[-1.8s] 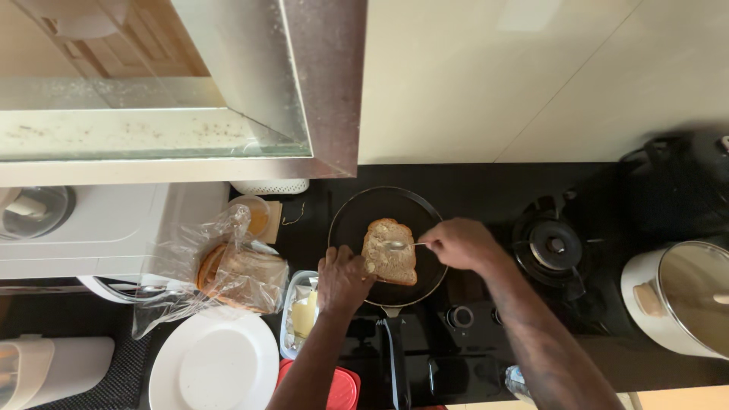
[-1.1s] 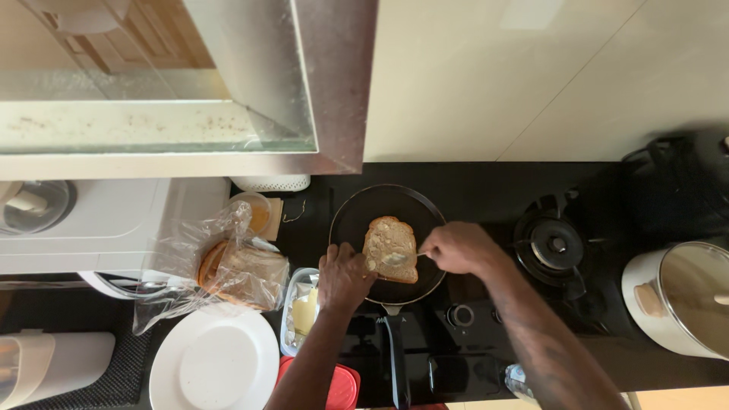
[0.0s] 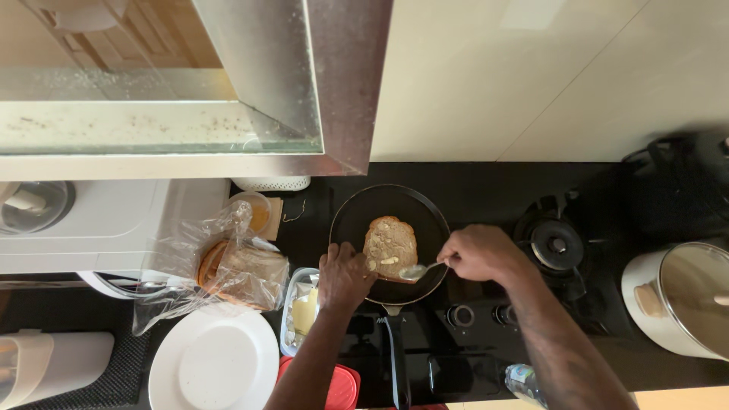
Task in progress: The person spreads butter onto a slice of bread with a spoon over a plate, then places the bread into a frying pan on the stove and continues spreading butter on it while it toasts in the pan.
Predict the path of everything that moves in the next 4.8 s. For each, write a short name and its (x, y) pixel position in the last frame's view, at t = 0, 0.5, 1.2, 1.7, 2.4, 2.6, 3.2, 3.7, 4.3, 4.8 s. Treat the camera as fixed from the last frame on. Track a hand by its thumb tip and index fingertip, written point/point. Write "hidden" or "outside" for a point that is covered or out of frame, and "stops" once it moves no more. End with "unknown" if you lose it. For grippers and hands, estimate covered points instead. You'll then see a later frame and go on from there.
metal spoon: (420, 269) (414, 268) (403, 253) (404, 256) (396, 264) (411, 265) (416, 259) (414, 266) (422, 259) (427, 257)
right hand: (455, 259)/(442, 261) (448, 258)/(435, 260) (436, 250)/(426, 251) (437, 250)/(424, 253) (433, 255)/(422, 261) (445, 255)/(429, 258) (448, 253)/(439, 253) (444, 254)/(432, 256) (452, 251)/(441, 254) (455, 250)/(444, 252)

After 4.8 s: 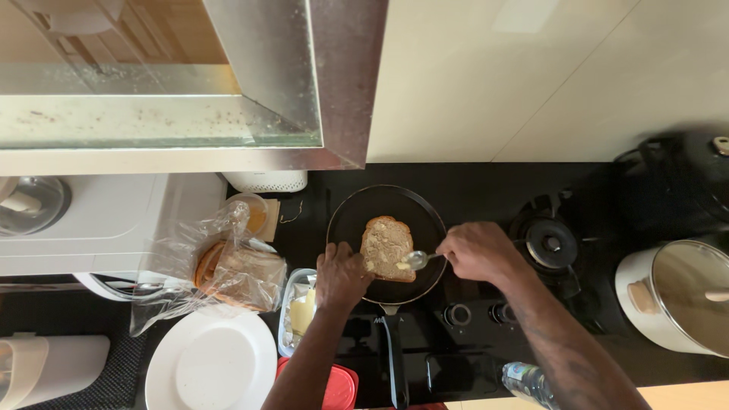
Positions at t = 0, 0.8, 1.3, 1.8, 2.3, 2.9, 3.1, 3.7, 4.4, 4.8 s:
metal spoon: (424, 257) (415, 266) (429, 263) (418, 241) (424, 235) (415, 227) (416, 219) (414, 223) (406, 221) (407, 213)
right hand: (452, 250)/(441, 252) (446, 260)/(437, 262) (462, 261)/(451, 258) (445, 236)/(438, 234) (457, 235)/(447, 230) (444, 226)/(436, 222) (448, 222)/(438, 216) (441, 224)/(435, 218) (436, 225)/(428, 218) (439, 219)/(431, 213)

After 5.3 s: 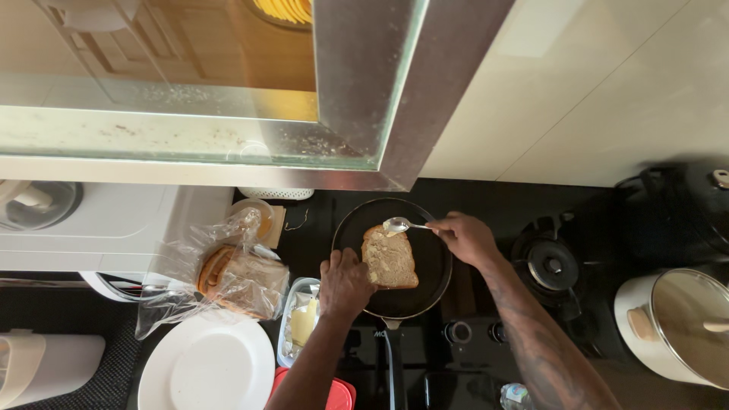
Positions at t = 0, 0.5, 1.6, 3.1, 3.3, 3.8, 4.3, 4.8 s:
metal spoon: (407, 224) (404, 229) (419, 253) (393, 238) (387, 245) (392, 242) (392, 245) (393, 248)
right hand: (437, 234)/(428, 225) (433, 235)/(424, 230) (429, 269)/(425, 262) (422, 262)/(415, 257) (410, 262)/(403, 256) (418, 258)/(409, 253) (418, 256)/(410, 254) (422, 263)/(416, 260)

